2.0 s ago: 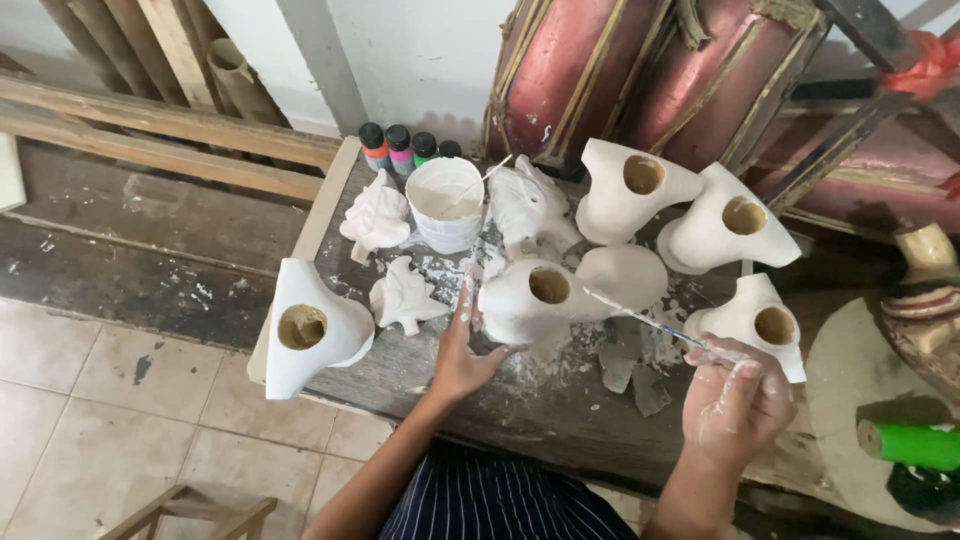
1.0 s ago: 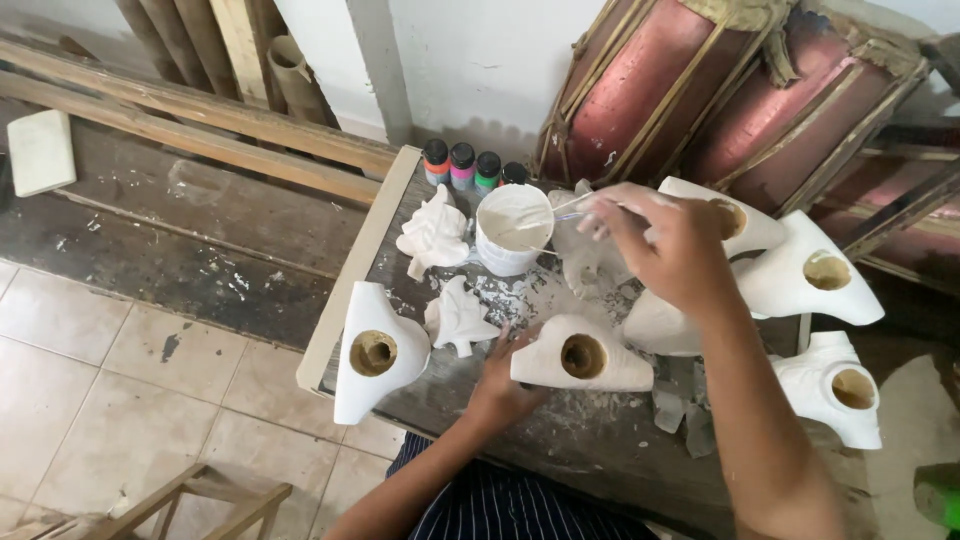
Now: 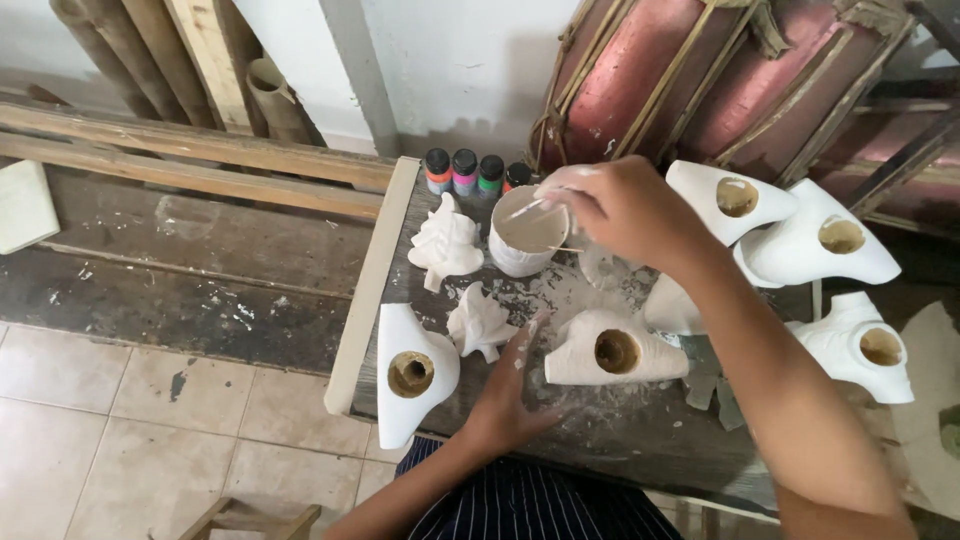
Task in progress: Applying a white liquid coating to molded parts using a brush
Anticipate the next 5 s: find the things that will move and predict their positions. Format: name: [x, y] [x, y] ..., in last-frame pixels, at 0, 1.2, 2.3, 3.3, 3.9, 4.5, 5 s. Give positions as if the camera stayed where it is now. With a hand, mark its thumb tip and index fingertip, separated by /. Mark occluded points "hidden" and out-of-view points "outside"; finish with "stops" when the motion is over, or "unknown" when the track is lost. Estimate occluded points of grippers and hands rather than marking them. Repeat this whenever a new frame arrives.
thin paintbrush: [543, 199] [673, 370] [674, 346] [666, 355] [659, 348] [650, 367] [646, 365]
left hand: [576, 408]/[539, 316] [548, 375]/[532, 321] [549, 379]/[543, 350] [550, 392]/[545, 361] stops
right hand: [560, 199]/[538, 196] [744, 347]/[721, 354] [749, 335]/[728, 342] [738, 333]/[716, 346] [728, 333]/[704, 342] [711, 348]/[686, 356] [706, 342]/[683, 359]

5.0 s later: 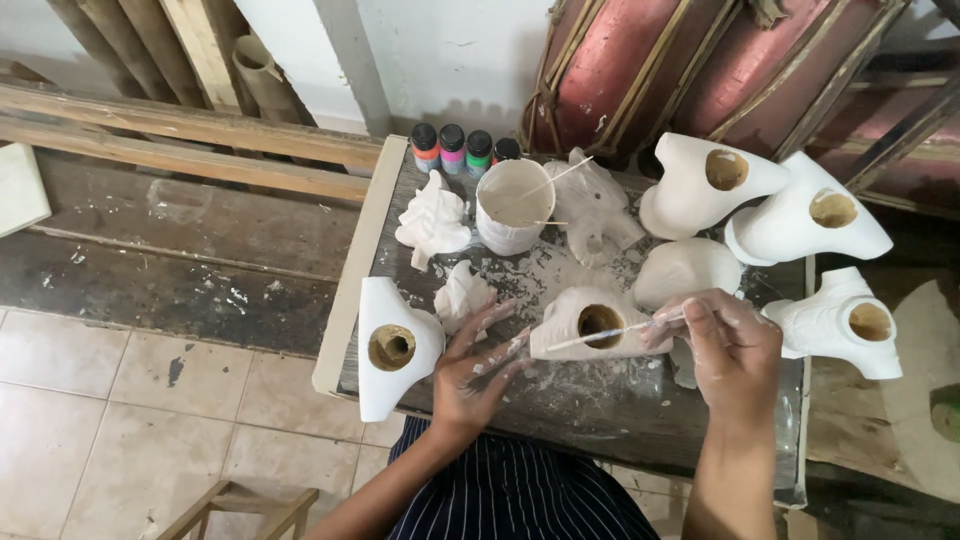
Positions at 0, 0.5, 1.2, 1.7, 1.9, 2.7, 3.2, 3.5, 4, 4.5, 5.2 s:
thin paintbrush: [630, 328] [664, 297] [649, 303] [649, 308] [653, 325] [674, 319] [678, 321] [680, 315] [668, 324] [617, 193] [529, 173]
left hand: [532, 358]/[527, 334] [529, 367]/[526, 337] [531, 369]/[527, 338] [529, 370]/[526, 341] [528, 370]/[527, 339] [529, 376]/[529, 342] [543, 382]/[534, 345] [565, 391]/[525, 336] [583, 378]/[528, 318] [579, 363]/[548, 307] [557, 355]/[532, 295]
right hand: [690, 304]/[667, 323] [740, 280]/[720, 294] [716, 280]/[691, 302] [719, 286]/[693, 304] [720, 294]/[698, 312] [751, 296]/[722, 305] [745, 279]/[720, 295] [747, 277]/[720, 293] [745, 279]/[718, 291] [670, 172]/[650, 178] [537, 170]/[531, 166]

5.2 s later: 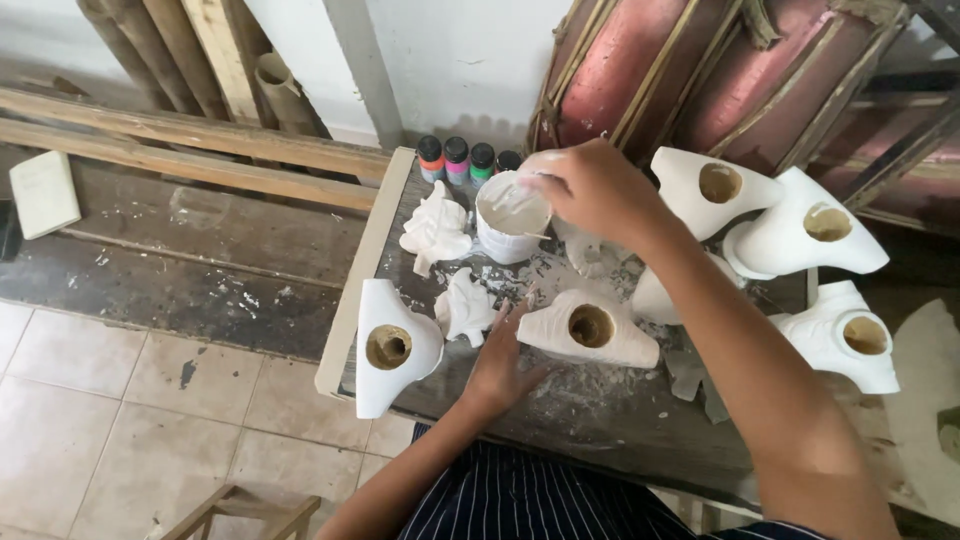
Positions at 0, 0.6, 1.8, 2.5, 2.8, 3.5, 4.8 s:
thin paintbrush: [525, 185] [648, 378] [606, 390] [622, 392] [617, 391] [623, 383] [655, 355]
left hand: [554, 365]/[531, 305] [535, 380]/[509, 308] [525, 394]/[509, 340] [531, 386]/[517, 331] [532, 384]/[518, 333] [535, 396]/[517, 331] [554, 389]/[520, 322]
right hand: [533, 182]/[528, 178] [723, 396]/[706, 385] [679, 422]/[659, 411] [682, 416]/[660, 402] [668, 400]/[646, 397] [686, 398]/[669, 394] [733, 347]/[704, 348]

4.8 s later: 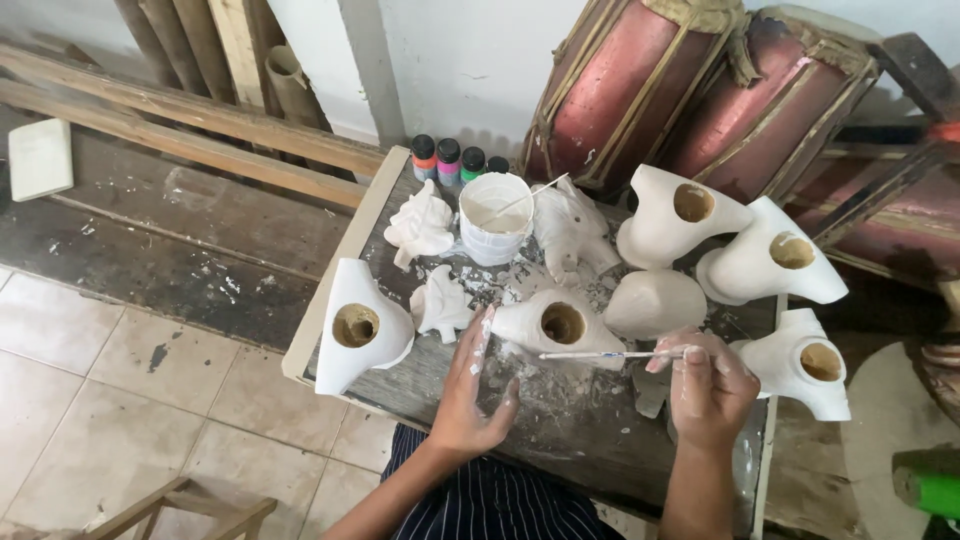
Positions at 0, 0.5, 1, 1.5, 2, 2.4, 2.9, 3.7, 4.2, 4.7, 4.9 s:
thin paintbrush: [618, 355] [614, 327] [592, 364] [579, 365] [571, 368] [564, 368] [568, 352] [619, 371] [641, 369] [559, 192] [502, 185]
right hand: [691, 351]/[665, 353] [677, 326]/[652, 323] [666, 378]/[636, 368] [632, 379]/[611, 366] [619, 382]/[597, 371] [607, 379]/[579, 373] [623, 368]/[602, 358] [686, 383]/[659, 370] [719, 386]/[702, 374] [584, 186]/[570, 183] [498, 181]/[512, 191]

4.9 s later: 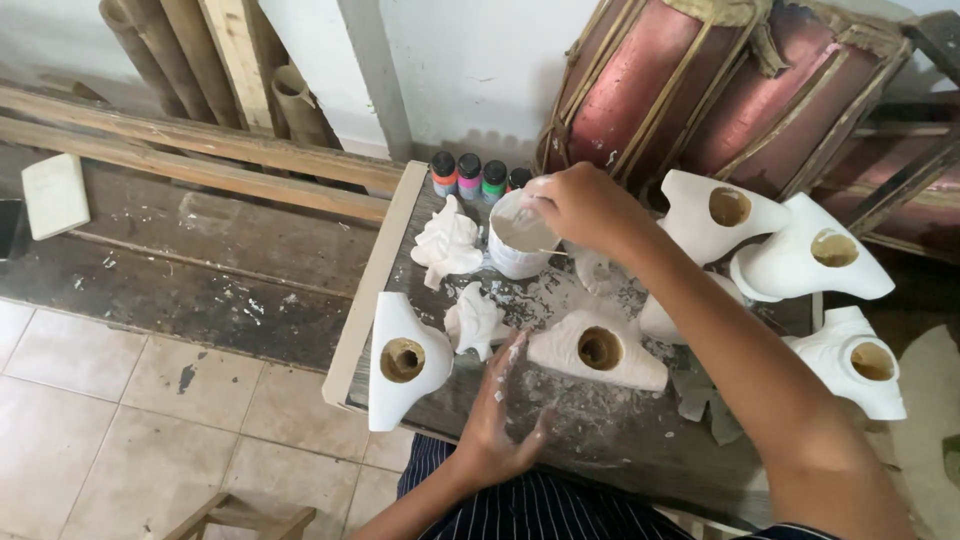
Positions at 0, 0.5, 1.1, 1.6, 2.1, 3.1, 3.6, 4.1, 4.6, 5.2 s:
thin paintbrush: [531, 207] [529, 209] [709, 410] [704, 409] [698, 411] [718, 415] [710, 410] [730, 405] [740, 405] [720, 376]
left hand: [552, 409]/[522, 339] [548, 413]/[526, 346] [589, 418]/[597, 368] [590, 415]/[593, 365] [594, 415]/[596, 365] [601, 413]/[600, 359] [605, 432]/[598, 360] [607, 442]/[590, 363] [603, 445]/[589, 369] [607, 438]/[590, 364]
right hand: [527, 204]/[542, 212] [525, 208]/[514, 219] [806, 440]/[778, 430] [786, 437]/[755, 432] [780, 444]/[747, 440] [797, 445]/[763, 439] [803, 430]/[772, 431] [812, 420]/[785, 420] [830, 425]/[798, 427] [805, 395]/[775, 395]

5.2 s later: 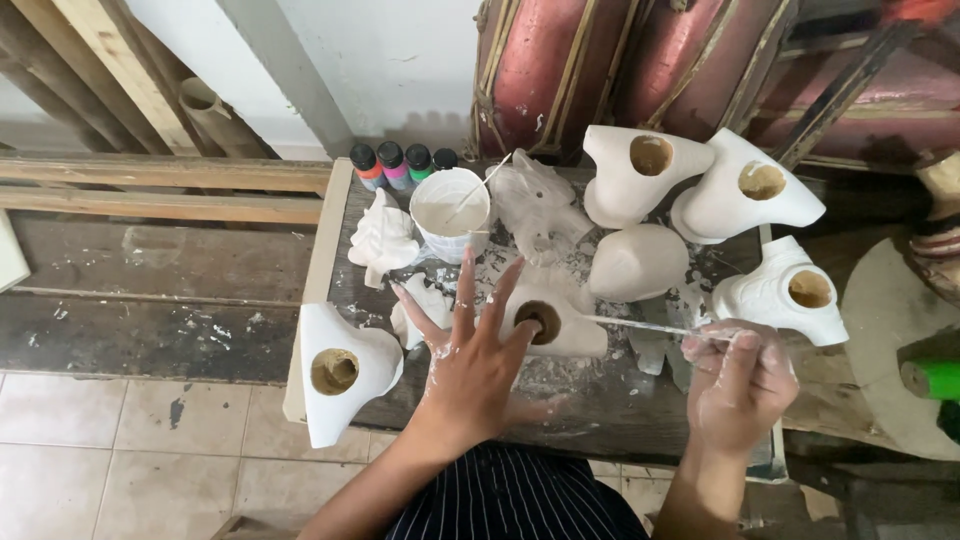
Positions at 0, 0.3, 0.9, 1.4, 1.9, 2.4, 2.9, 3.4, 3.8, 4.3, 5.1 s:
thin paintbrush: [665, 328] [646, 319] [652, 325] [656, 336] [647, 369] [637, 381] [641, 383] [638, 384] [648, 377] [664, 376] [680, 375]
left hand: [558, 410]/[528, 340] [555, 411]/[519, 351] [550, 414]/[518, 345] [560, 414]/[523, 346] [545, 411]/[517, 353] [547, 417]/[520, 357] [545, 416]/[526, 351] stops
right hand: [746, 334]/[719, 339] [728, 317]/[696, 324] [731, 319]/[701, 330] [738, 334]/[703, 343] [732, 379]/[697, 379] [717, 401]/[688, 391] [720, 405]/[690, 393] [713, 397]/[684, 388] [729, 397]/[701, 385] [746, 397]/[711, 385] [768, 394]/[735, 389]

